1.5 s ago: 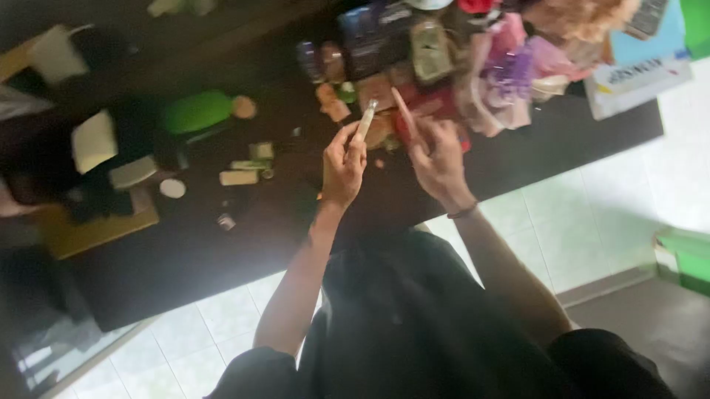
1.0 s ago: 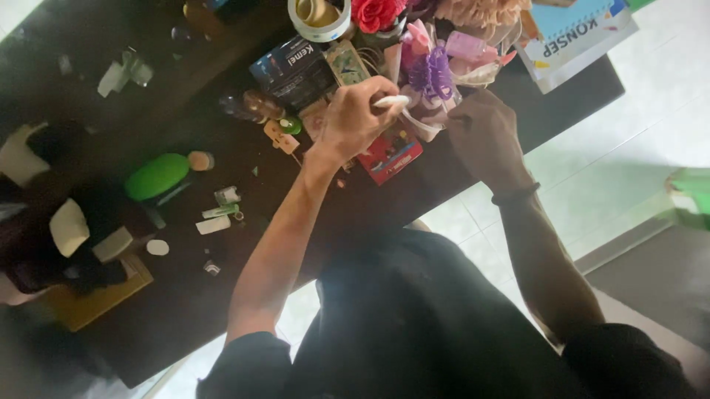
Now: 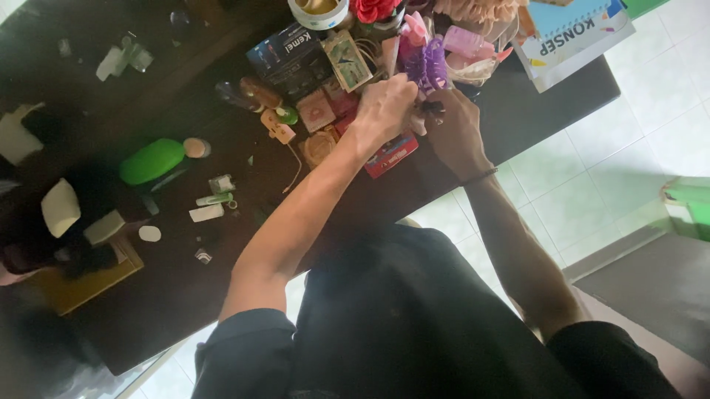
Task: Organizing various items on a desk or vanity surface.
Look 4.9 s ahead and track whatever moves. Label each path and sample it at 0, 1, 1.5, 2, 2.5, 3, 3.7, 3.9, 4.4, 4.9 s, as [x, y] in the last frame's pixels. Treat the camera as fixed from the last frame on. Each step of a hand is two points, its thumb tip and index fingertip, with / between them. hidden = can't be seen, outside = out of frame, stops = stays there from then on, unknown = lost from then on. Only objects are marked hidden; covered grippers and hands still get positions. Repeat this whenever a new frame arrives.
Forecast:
small dark hair clip: hidden hidden hidden [258, 192] [416, 45] outside [389, 13] hidden hidden hidden
left hand: [413, 103]/[410, 97] [244, 211]/[243, 215] [239, 220]/[232, 213] [257, 203]/[259, 203] [347, 103]/[349, 90] [366, 56]/[362, 18] [366, 66]/[362, 49] [346, 105]/[344, 100] [248, 227]/[234, 222] [246, 232]/[245, 226]
right hand: [428, 114]/[428, 98] [293, 219]/[300, 206] [285, 219]/[292, 210] [263, 212]/[268, 196] [412, 60]/[416, 51] outside [388, 22]/[386, 4] [383, 13]/outside [277, 184]/[275, 177] [229, 237]/[231, 226]

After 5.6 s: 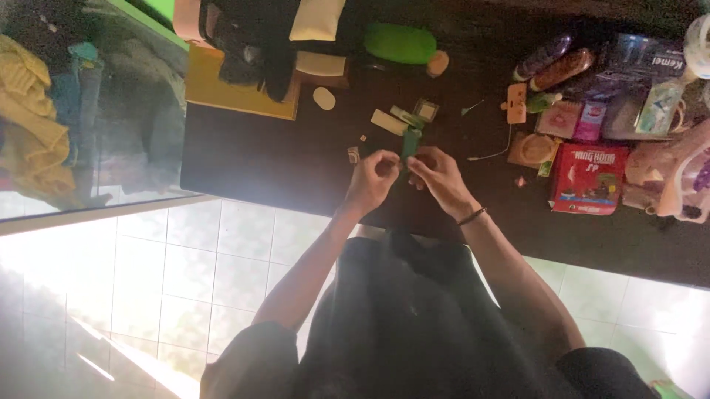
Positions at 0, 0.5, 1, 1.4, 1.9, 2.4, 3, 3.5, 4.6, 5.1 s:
dark green ribbon bow: [409, 149] [448, 158] [509, 166] [569, 168] outside outside outside outside outside outside
left hand: [399, 166]/[397, 160] [445, 177]/[441, 175] [504, 180]/[498, 178] [556, 191]/[549, 189] outside outside/[690, 103] outside/[706, 110] outside/[700, 115] outside/[705, 97] outside
right hand: [411, 161]/[411, 158] [456, 161]/[451, 163] [518, 171]/[509, 168] [583, 177]/[570, 178] outside outside outside outside outside outside

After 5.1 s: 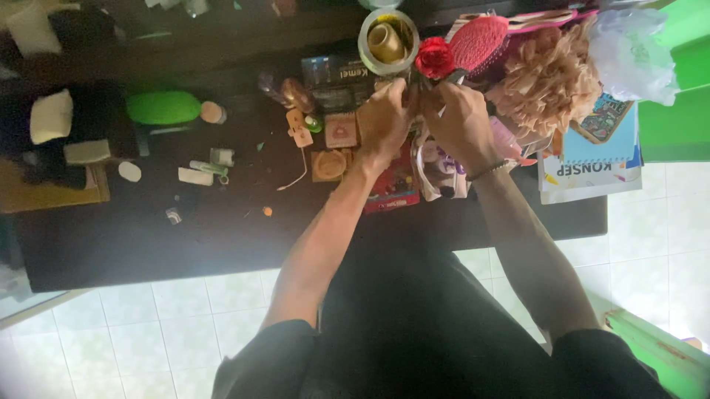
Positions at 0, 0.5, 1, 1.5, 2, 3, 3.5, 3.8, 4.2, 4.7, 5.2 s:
dark green ribbon bow: [414, 84] [397, 86] [397, 86] [397, 86] [397, 86] [397, 86] hidden hidden hidden hidden hidden
small clear glass bottle: [222, 157] [222, 157] [222, 157] [222, 157] [220, 159] [259, 132] [282, 105] [273, 101] [268, 93] stops
left hand: [420, 88]/[404, 94] [399, 119]/[381, 126] [229, 198]/[231, 196] [146, 216]/[148, 214] [139, 211]/[140, 208] [262, 135]/[259, 126] [273, 106]/[274, 98] [279, 116]/[278, 95] [245, 140]/[240, 123] [214, 160]/[218, 151] [211, 156]/[214, 146]
right hand: [428, 107]/[432, 98] [398, 104]/[408, 107] [275, 183]/[280, 181] [229, 174]/[229, 146] [222, 169]/[229, 156] [270, 147]/[272, 145] [285, 129]/[285, 107] [274, 126]/[272, 111] [256, 138]/[260, 122] [260, 124]/[272, 117] [256, 130]/[272, 96]

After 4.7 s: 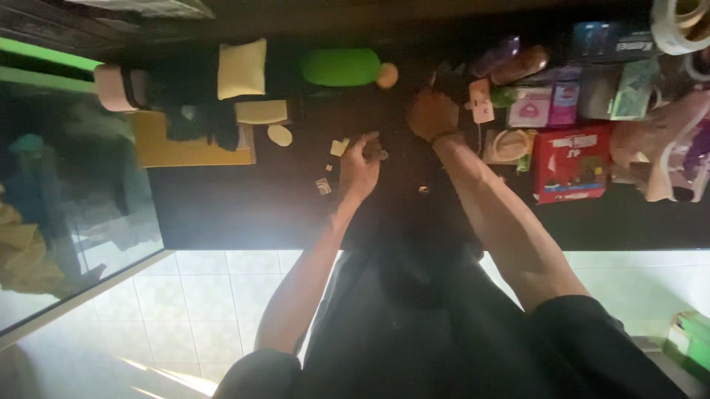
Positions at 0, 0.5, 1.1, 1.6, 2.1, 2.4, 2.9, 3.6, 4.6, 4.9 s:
small green tube with white cap: [359, 151] [359, 151] [359, 151] [359, 151] [359, 151] [359, 151] [361, 150] [399, 145] [498, 135] [493, 120]
left hand: [376, 145]/[377, 135] [373, 141]/[374, 129] [376, 134]/[377, 124] [373, 136]/[375, 128] [354, 155]/[348, 136] [319, 157]/[317, 145] [337, 169]/[342, 150] [409, 158]/[399, 152] [513, 145]/[506, 137] [517, 158]/[504, 135]
right hand: [413, 106]/[425, 99] [408, 112]/[432, 76] [405, 103]/[414, 78] [400, 93]/[407, 74] [406, 98]/[413, 96] [396, 140]/[401, 133] [372, 163]/[368, 147] [401, 174]/[404, 162] [532, 173]/[537, 162] [527, 174]/[533, 163]

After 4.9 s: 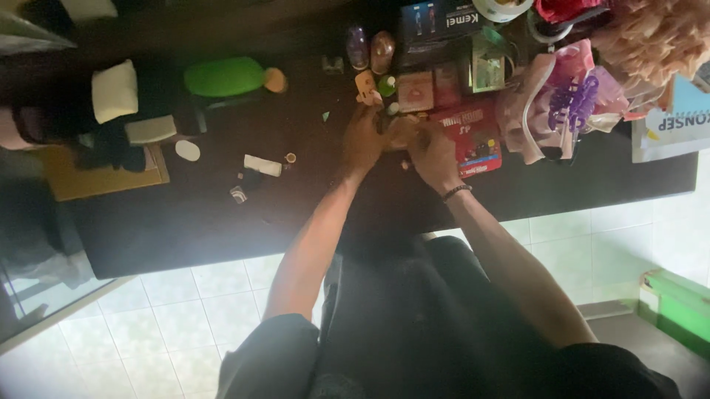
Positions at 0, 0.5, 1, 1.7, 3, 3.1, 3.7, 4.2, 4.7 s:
small metal ring: [291, 157] [291, 157] [291, 157] [291, 157] [276, 155] [289, 156] [350, 150] [411, 122] hidden
tiny teal-headed pin: [325, 115] [325, 121] [302, 137] stops
left hand: [397, 122]/[383, 102] [335, 176]/[322, 129] [260, 171]/[255, 156] [225, 187]/[222, 167] [259, 163]/[266, 160] [271, 164]/[276, 158] [335, 156]/[339, 147] [392, 134]/[394, 125] [480, 99]/[479, 76]
right hand: [414, 138]/[419, 126] [360, 163]/[361, 158] [322, 142]/[321, 123] [300, 155]/[299, 144] [254, 173]/[256, 168] [268, 174]/[271, 167] [341, 159]/[348, 155] [415, 133]/[417, 127] [510, 68]/[530, 43]

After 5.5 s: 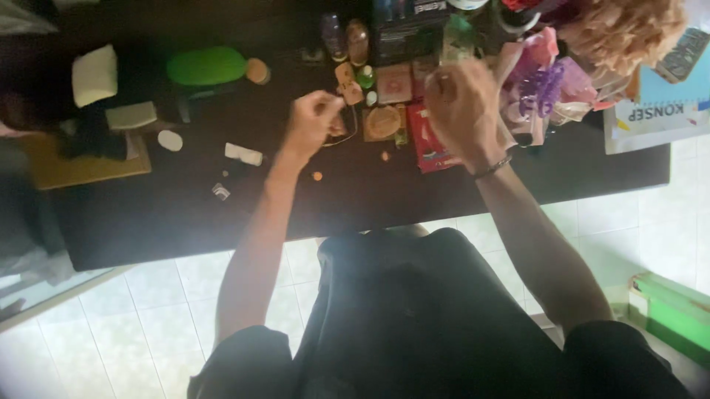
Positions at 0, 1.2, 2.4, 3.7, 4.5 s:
left hand: [341, 100]/[343, 103] [211, 202]/[186, 187] [213, 206]/[208, 200] [270, 202]/[274, 197] [299, 189]/[296, 176]
right hand: [435, 80]/[441, 79] [254, 196]/[258, 191] [276, 166]/[278, 155] [292, 191]/[292, 186] [309, 169]/[308, 164]

